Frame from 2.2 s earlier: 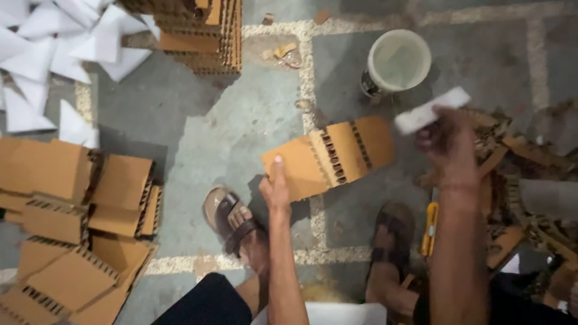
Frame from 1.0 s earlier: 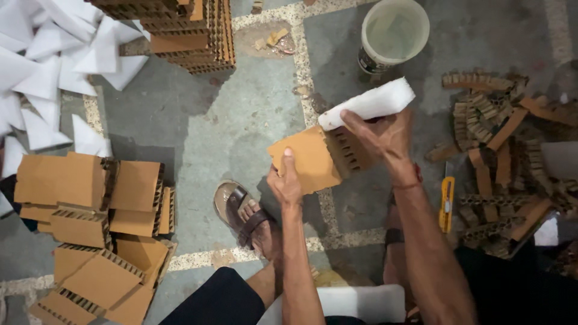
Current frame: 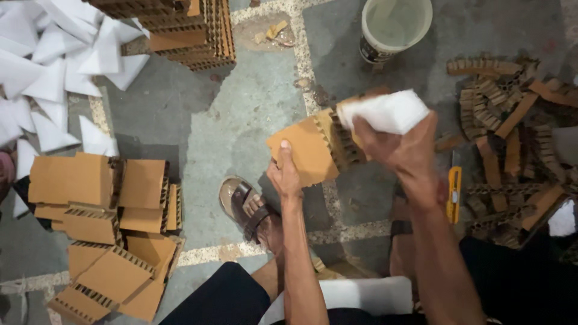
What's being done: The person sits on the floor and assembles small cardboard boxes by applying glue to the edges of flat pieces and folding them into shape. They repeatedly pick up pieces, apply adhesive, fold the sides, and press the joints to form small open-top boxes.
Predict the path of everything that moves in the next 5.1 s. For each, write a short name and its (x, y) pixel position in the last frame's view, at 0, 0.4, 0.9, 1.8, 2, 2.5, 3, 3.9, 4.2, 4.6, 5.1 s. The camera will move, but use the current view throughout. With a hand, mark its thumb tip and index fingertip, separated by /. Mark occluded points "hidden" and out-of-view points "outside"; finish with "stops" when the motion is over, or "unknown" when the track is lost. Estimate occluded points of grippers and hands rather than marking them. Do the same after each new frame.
three-panel honeycomb cardboard strip: (327, 143) (328, 137) (329, 136) (333, 128) (337, 122) (342, 125) (339, 126) (341, 122) (338, 131) (342, 130) (331, 114)
white foam glue applicator: (384, 112) (384, 139) (376, 149) (389, 140) (487, 71) outside (457, 24) (400, 119) (388, 84) (396, 79) (425, 104)
left hand: (284, 146)/(290, 143) (279, 146)/(288, 143) (280, 145)/(285, 144) (280, 142)/(281, 145) (314, 144)/(265, 130) (346, 156)/(325, 111) (343, 155)/(326, 102) (347, 160)/(325, 102) (347, 160)/(326, 103) (349, 161)/(327, 104) (343, 148)/(304, 95)
right hand: (354, 121)/(362, 108) (365, 159)/(374, 132) (361, 169)/(366, 130) (369, 157)/(378, 125) (434, 76)/(449, 67) (398, 22)/(414, 6) (438, 46)/(453, 54) (384, 130)/(390, 116) (370, 99)/(381, 88) (374, 98)/(385, 86) (394, 119)/(403, 111)

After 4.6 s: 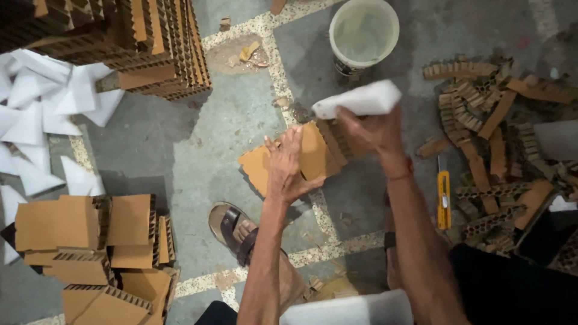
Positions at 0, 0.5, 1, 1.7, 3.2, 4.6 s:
three-panel honeycomb cardboard strip: (313, 152) (301, 136) (300, 132) (311, 136) stops
white foam glue applicator: (359, 100) (390, 123) (372, 128) (468, 66) (359, 127) (305, 179)
left hand: (324, 181)/(295, 127) (317, 169)/(272, 120) (317, 166)/(268, 121) (308, 149)/(288, 111) (271, 173)/(254, 171) (277, 175)/(263, 178)
right hand: (340, 120)/(350, 107) (362, 139)/(370, 130) (358, 143)/(368, 131) (417, 72)/(432, 59) (342, 129)/(350, 122) (287, 179)/(292, 170)

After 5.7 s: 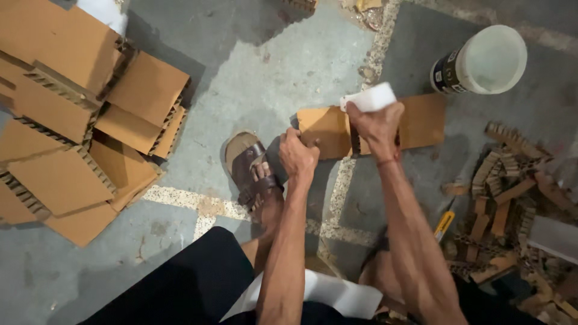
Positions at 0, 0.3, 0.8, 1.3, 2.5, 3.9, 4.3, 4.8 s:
three-panel honeycomb cardboard strip: (361, 131) (370, 117) (368, 126) (369, 126) stops
white foam glue applicator: (370, 97) (367, 135) (365, 119) (454, 96) (431, 93) (460, 142) (447, 120) (515, 136)
right hand: (351, 103)/(361, 105) (350, 143)/(365, 132) (351, 132)/(365, 122) (422, 96)/(439, 90) (415, 94)/(423, 92) (431, 152)/(443, 141) (427, 128)/(439, 119) (511, 129)/(493, 125)

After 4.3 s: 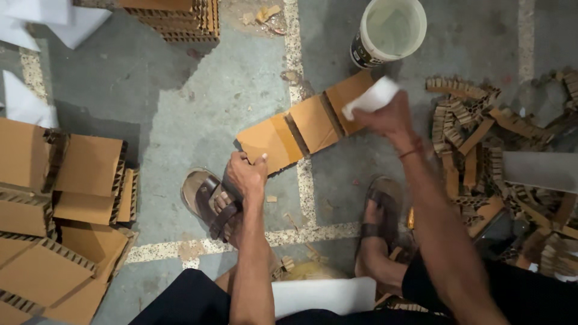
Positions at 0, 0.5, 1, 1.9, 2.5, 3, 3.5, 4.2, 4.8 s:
three-panel honeycomb cardboard strip: (312, 123) (314, 123) (307, 125) (317, 118) (323, 139) (322, 156) (318, 154) stops
white foam glue applicator: (372, 97) (446, 90) (416, 97) stops
thin rubber band: hidden hidden hidden hidden hidden hidden hidden (339, 165) (320, 168)
left hand: (263, 156)/(246, 157) (263, 157)/(246, 158) (256, 158)/(239, 157) (302, 135)/(282, 127) (300, 139)/(280, 129) (304, 163)/(266, 154) (310, 169)/(246, 150) (333, 176)/(321, 155) (290, 169)/(286, 171)
right hand: (356, 111)/(366, 98) (439, 84)/(423, 85) (378, 105)/(382, 104) (331, 136)/(345, 121) (326, 142)/(345, 115) (318, 172)/(336, 152) (356, 170)/(362, 153) (352, 163)/(345, 158) (380, 151)/(371, 158)

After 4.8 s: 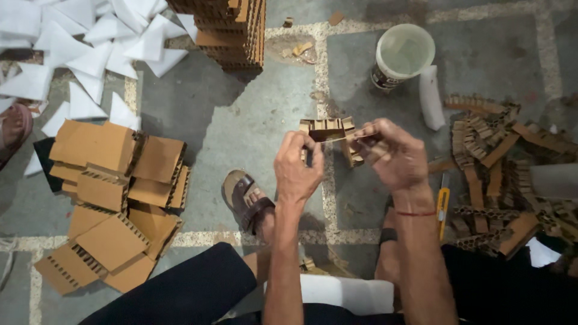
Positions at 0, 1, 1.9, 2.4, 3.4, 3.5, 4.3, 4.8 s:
three-panel honeycomb cardboard strip: (330, 131) (330, 131) (330, 131) (327, 131) (341, 155) (342, 154) (336, 151) (344, 151)
thin rubber band: (336, 140) (346, 148) (334, 165) (332, 174) (308, 182) (314, 181) (330, 170) (340, 164)
left hand: (313, 144)/(309, 144) (322, 130)/(321, 132) (299, 167)/(301, 123) (304, 166)/(308, 128) (325, 209)/(314, 200) (330, 201)/(320, 198) (304, 208)/(294, 193) (323, 172)/(315, 158)
right hand: (386, 123)/(378, 129) (368, 119)/(371, 124) (366, 173)/(358, 117) (359, 186)/(359, 133) (352, 172)/(363, 138) (354, 172)/(363, 139) (355, 173)/(362, 151) (354, 159)/(376, 168)

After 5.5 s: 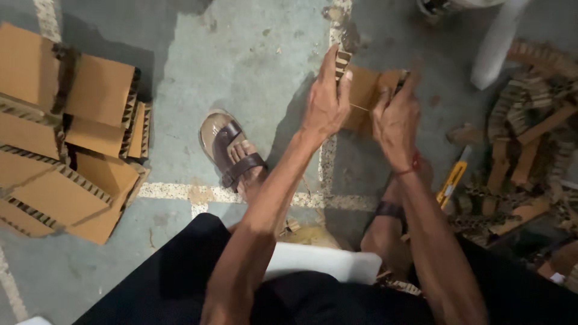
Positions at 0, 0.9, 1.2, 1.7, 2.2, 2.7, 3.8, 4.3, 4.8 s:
three-panel honeycomb cardboard strip: (365, 97) (356, 109) (358, 107) (336, 97) hidden hidden hidden hidden hidden
thin rubber band: (360, 107) (358, 117) (357, 120) (337, 100) hidden hidden hidden hidden hidden
second honeycomb cardboard strip: hidden hidden hidden hidden hidden hidden (119, 155) (156, 141) (301, 224)
left hand: (346, 74)/(332, 43) (335, 86)/(316, 58) (335, 89)/(315, 58) (305, 70)/(279, 48) (187, 84)/(193, 83) (238, 69)/(266, 46) (125, 161)/(132, 164) (155, 162)/(158, 155) (281, 219)/(297, 204)
right hand: (384, 87)/(414, 62) (361, 121)/(411, 104) (361, 128)/(388, 115) (352, 112)/(372, 96) (452, 73)/(452, 74) (430, 150)/(367, 88) (300, 130)/(275, 125) (306, 139)/(291, 127) (273, 315)/(247, 201)

